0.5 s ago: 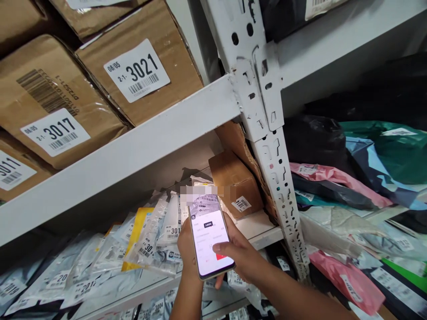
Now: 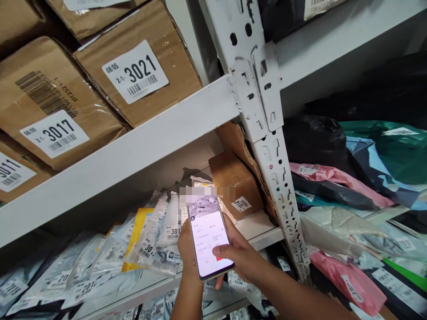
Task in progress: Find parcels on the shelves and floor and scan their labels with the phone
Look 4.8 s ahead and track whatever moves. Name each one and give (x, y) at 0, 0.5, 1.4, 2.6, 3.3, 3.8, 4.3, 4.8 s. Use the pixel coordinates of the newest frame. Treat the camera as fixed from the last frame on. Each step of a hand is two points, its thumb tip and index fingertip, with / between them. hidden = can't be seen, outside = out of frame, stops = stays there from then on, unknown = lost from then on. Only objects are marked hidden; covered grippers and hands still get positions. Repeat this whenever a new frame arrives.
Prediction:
smartphone: (211, 236) (216, 244) hidden hidden hidden hidden hidden hidden
right hand: (212, 254)/(209, 218) (230, 283)/(216, 221) unknown

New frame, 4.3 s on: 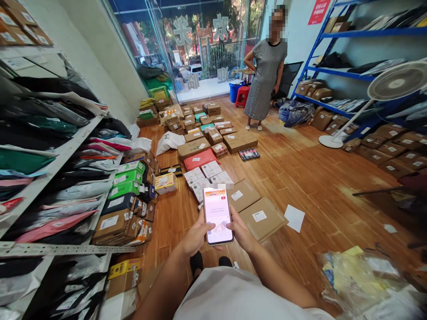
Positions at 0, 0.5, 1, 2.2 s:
left hand: (216, 227)/(209, 202) (214, 243)/(213, 205) (210, 238)/(209, 204) (210, 244)/(209, 207)
right hand: (227, 225)/(220, 205) (228, 201)/(218, 201) (234, 230)/(228, 204) (220, 217)/(218, 210)

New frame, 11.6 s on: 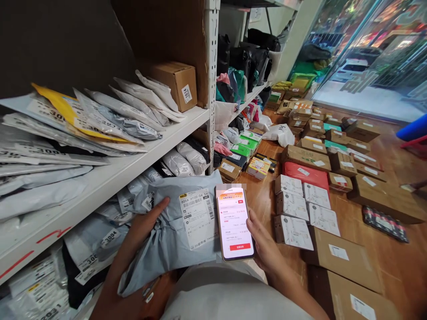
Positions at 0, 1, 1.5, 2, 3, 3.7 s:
smartphone: (234, 222) (234, 226) (230, 222) (225, 217) (280, 208) (373, 196)
gray-blue plastic mailer with white label: (179, 228) (178, 230) (176, 225) (190, 213) (261, 199) (313, 172)
left hand: (167, 197)/(158, 194) (165, 200)/(158, 200) (165, 199)/(152, 197) (196, 195)/(193, 190) (270, 185)/(265, 184) (309, 159)/(300, 159)
right hand: (245, 218)/(237, 206) (242, 227)/(237, 210) (236, 249)/(233, 206) (232, 222)/(229, 206) (294, 207)/(283, 199) (394, 194)/(366, 184)

